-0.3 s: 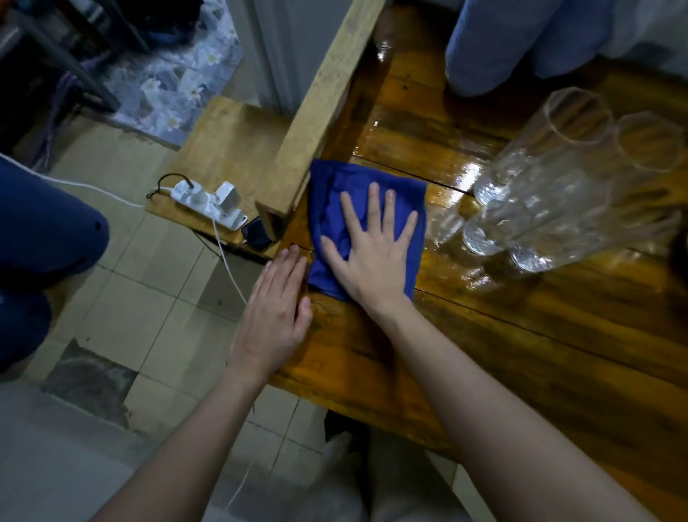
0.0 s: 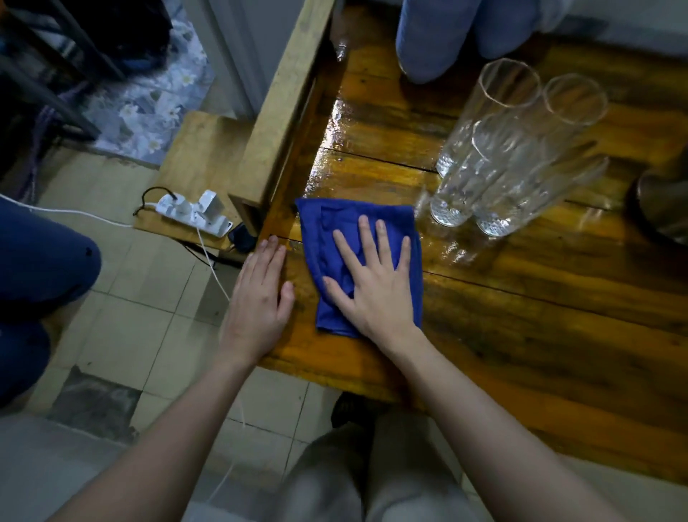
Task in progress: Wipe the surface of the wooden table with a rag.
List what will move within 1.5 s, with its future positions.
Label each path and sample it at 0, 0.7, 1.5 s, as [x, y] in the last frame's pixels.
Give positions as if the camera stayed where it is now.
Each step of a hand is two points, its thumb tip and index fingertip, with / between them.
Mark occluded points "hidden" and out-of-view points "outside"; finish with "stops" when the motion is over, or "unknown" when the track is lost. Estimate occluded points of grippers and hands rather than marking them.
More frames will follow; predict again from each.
blue cloth rag: [363, 266] [480, 334] [638, 382]
left hand: [288, 281]/[281, 248] [332, 300]/[315, 261] [493, 344]/[486, 299]
right hand: [327, 277]/[343, 231] [447, 339]/[468, 292] [602, 382]/[624, 335]

